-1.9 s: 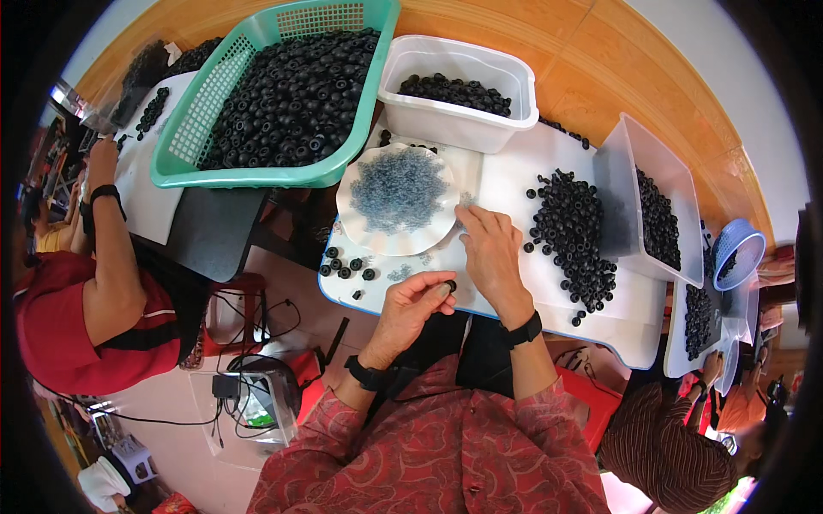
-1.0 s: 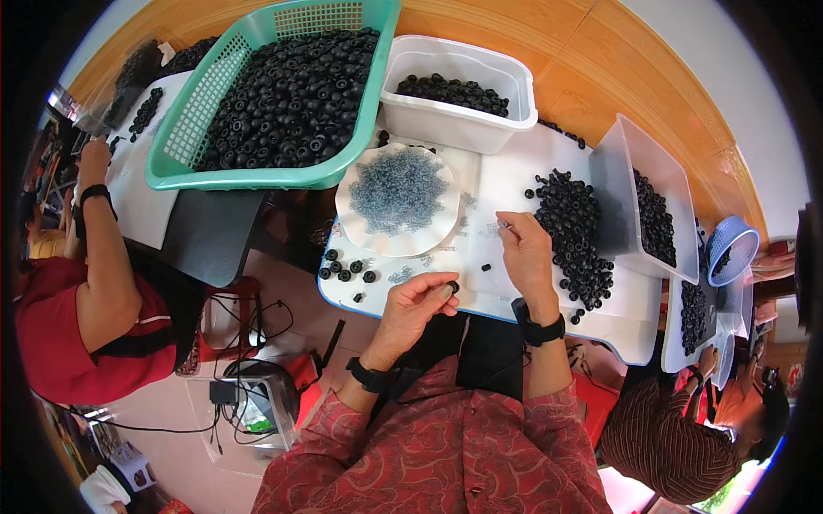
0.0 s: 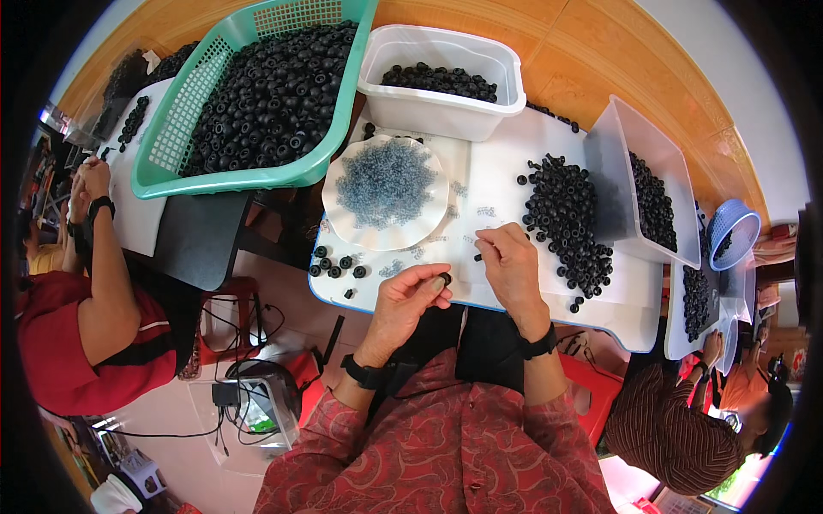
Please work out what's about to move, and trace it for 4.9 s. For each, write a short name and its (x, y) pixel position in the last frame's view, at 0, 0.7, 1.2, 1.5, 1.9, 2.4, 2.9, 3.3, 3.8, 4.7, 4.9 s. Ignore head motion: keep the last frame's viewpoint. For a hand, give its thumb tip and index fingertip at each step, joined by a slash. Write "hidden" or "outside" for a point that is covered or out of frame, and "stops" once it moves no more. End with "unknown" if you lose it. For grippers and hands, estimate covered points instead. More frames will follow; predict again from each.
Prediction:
round black plastic socket: (443, 279) (441, 279) (449, 286) (456, 291) (461, 293) (463, 295) (473, 297) (469, 298) (470, 297) (470, 295) (466, 290)
small metal spring: (476, 240) (456, 281) (457, 292) (460, 296) (463, 295) (465, 296) hidden hidden hidden hidden hidden
small black plastic cap: hidden hidden hidden hidden hidden hidden hidden hidden hidden (531, 246) (511, 271)
right hand: (483, 244)/(482, 237) (469, 285)/(470, 280) (468, 291)/(468, 289) (470, 297)/(473, 291) (472, 294)/(478, 293) (475, 296)/(480, 299) (482, 295)/(485, 295) (540, 250)/(541, 238) (539, 245)/(538, 232) (533, 250)/(536, 246) (513, 276)/(514, 270)

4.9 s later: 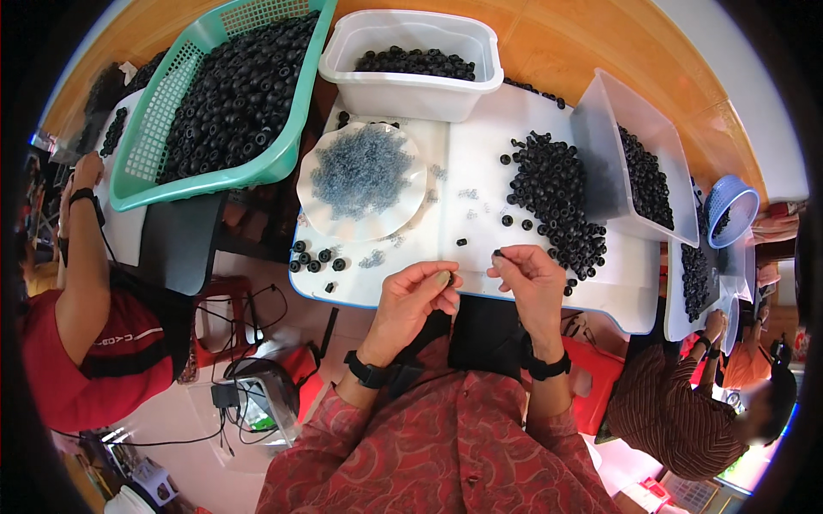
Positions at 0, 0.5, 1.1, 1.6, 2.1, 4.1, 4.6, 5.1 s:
round black plastic socket: (450, 278) (457, 283) (463, 287) (465, 286) (468, 285) stops
small black plastic cap: (498, 254) (474, 281) (473, 281) (473, 283) (475, 283) (478, 287) stops
left hand: (441, 276)/(454, 265) (448, 280)/(461, 270) (453, 284)/(468, 275) (454, 282)/(468, 273) (457, 282)/(471, 276) (456, 286)/(469, 272) (456, 289)/(469, 272) (460, 295)/(469, 277)
right hand: (500, 260)/(501, 253) (478, 287)/(481, 270) (477, 288)/(476, 273) (477, 288)/(477, 280) (476, 291)/(480, 279) stops

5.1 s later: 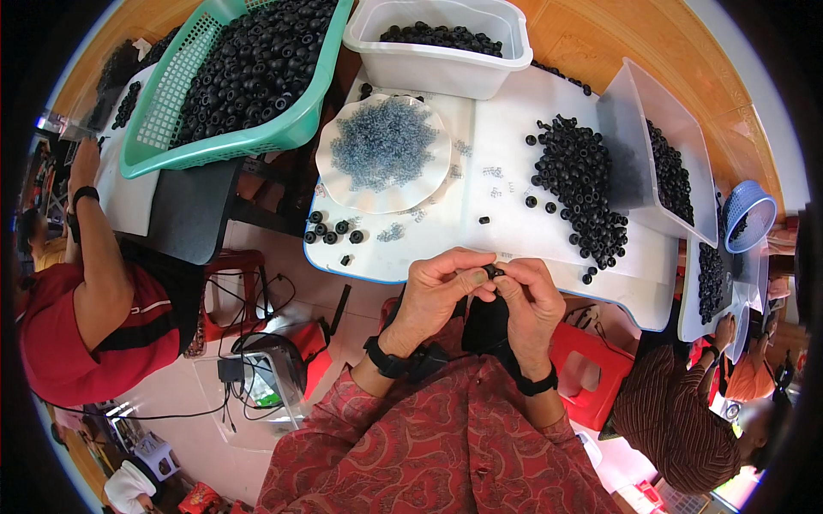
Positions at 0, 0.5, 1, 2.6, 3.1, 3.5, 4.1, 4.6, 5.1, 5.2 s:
round black plastic socket: (489, 271) (485, 276) (483, 272) (475, 269) (476, 239) hidden hidden hidden hidden hidden
left hand: (480, 275)/(490, 256) (477, 277)/(488, 263) (476, 276)/(484, 261) (471, 273)/(478, 263) (473, 241)/(478, 233) (476, 240)/(482, 230) (479, 241)/(486, 229) (487, 257)/(489, 245) (485, 271)/(485, 256) (485, 269)/(485, 253)
right hand: (497, 278)/(502, 265) (494, 283)/(495, 270) (492, 281)/(494, 267) (491, 275)/(490, 268) (483, 248)/(485, 241) (487, 245)/(488, 240) (495, 246)/(490, 239) (468, 249)/(466, 228) (462, 256)/(451, 240) (469, 252)/(455, 237)

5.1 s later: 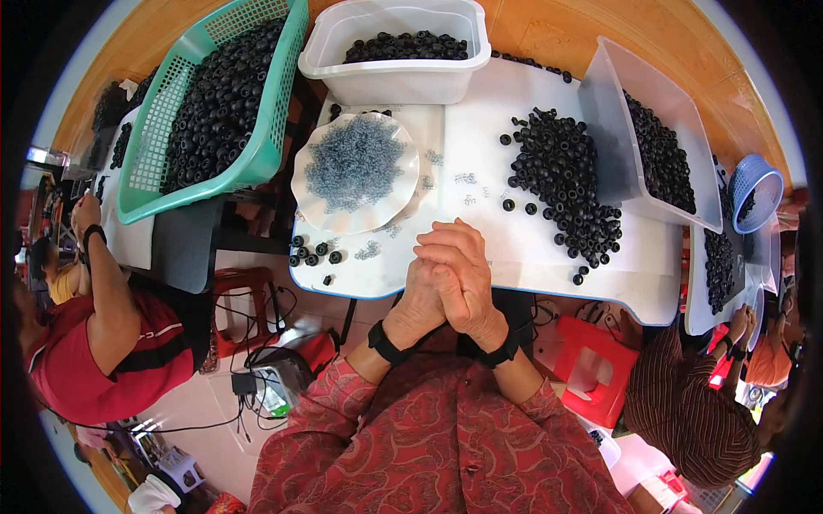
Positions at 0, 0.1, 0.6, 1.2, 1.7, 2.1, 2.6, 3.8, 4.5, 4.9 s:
left hand: (470, 277)/(469, 262) (470, 275)/(469, 259) (462, 251)/(466, 227) (461, 254)/(465, 225) (458, 258)/(465, 232) (460, 259)/(467, 236) (454, 263)/(461, 235) (457, 254)/(462, 236) stops
right hand: (434, 268)/(423, 252) (441, 264)/(427, 249) (483, 240)/(485, 231) (467, 237)/(471, 234) (469, 242)/(473, 241) (471, 246)/(476, 246) (466, 248)/(472, 246) (471, 245)/(470, 237) stops

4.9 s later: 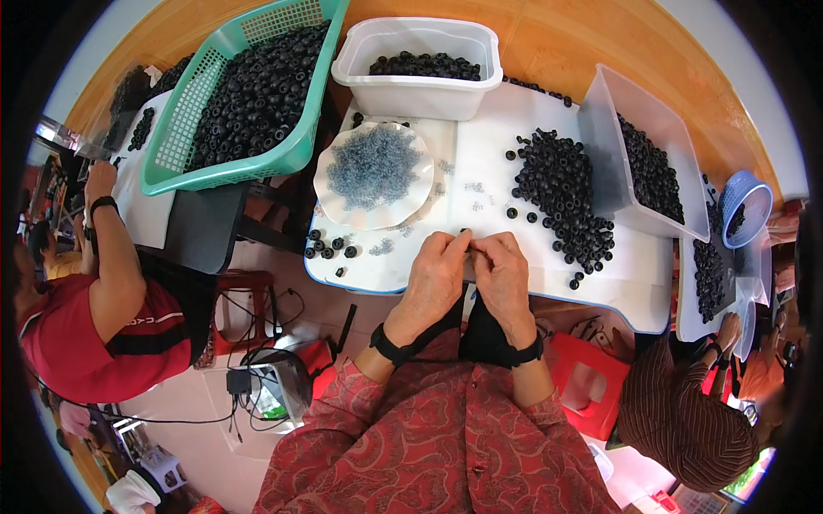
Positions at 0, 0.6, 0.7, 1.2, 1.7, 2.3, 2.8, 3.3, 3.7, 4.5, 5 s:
round black plastic socket: (467, 249) (464, 253) (463, 254) (464, 258) (469, 264) (471, 267) (468, 266) (467, 268) stops
small black plastic cap: hidden (473, 252) (473, 255) (474, 261) (477, 269) (478, 273) (476, 272) (474, 275) stops
left hand: (459, 254)/(468, 236) (463, 260)/(470, 242) (462, 261)/(470, 243) (459, 265)/(468, 247) (462, 274)/(470, 251) (466, 278)/(476, 254) (462, 275)/(471, 251) (463, 279)/(472, 255) stops
right hand: (478, 251)/(474, 243) (480, 256)/(482, 252) (480, 261)/(482, 254) (480, 271)/(477, 258) (480, 279)/(483, 268) (481, 284)/(485, 272) (479, 284)/(482, 270) (475, 287)/(480, 274) (478, 282)/(480, 269) (475, 287)/(477, 271) (473, 287)/(477, 273)

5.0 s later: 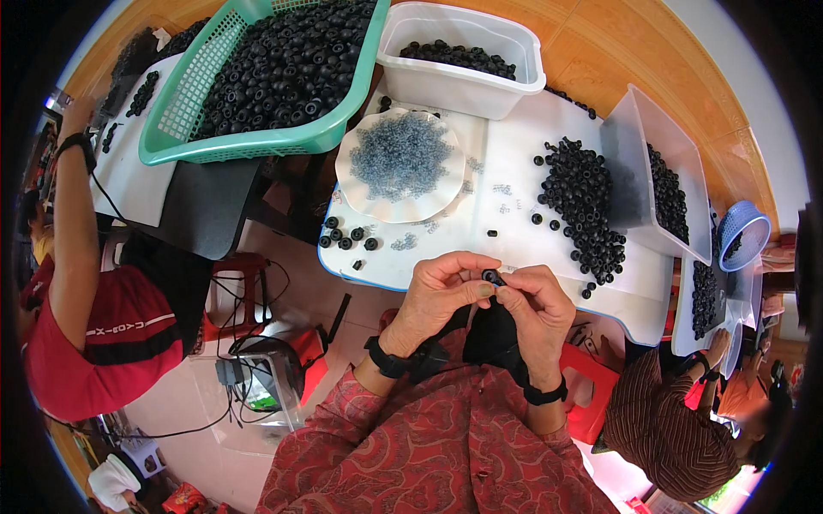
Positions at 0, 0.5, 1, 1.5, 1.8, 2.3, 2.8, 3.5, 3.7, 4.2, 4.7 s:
left hand: (488, 287)/(495, 263) (487, 288)/(499, 263) (480, 274)/(493, 265) (479, 271)/(494, 262) (478, 268)/(494, 262) (474, 265)/(495, 257) (478, 267)/(496, 259) (479, 274)/(494, 261) (476, 270)/(492, 259) (469, 269)/(486, 254) (475, 273)/(487, 255)
right hand: (499, 291)/(506, 278) (497, 296)/(508, 284) (499, 295)/(507, 279) (502, 292)/(507, 280) (501, 293)/(507, 280) (502, 290)/(505, 278) (503, 287)/(508, 276) (501, 286)/(505, 277) (503, 287)/(508, 276) (511, 283)/(509, 275) (510, 279)/(508, 286)

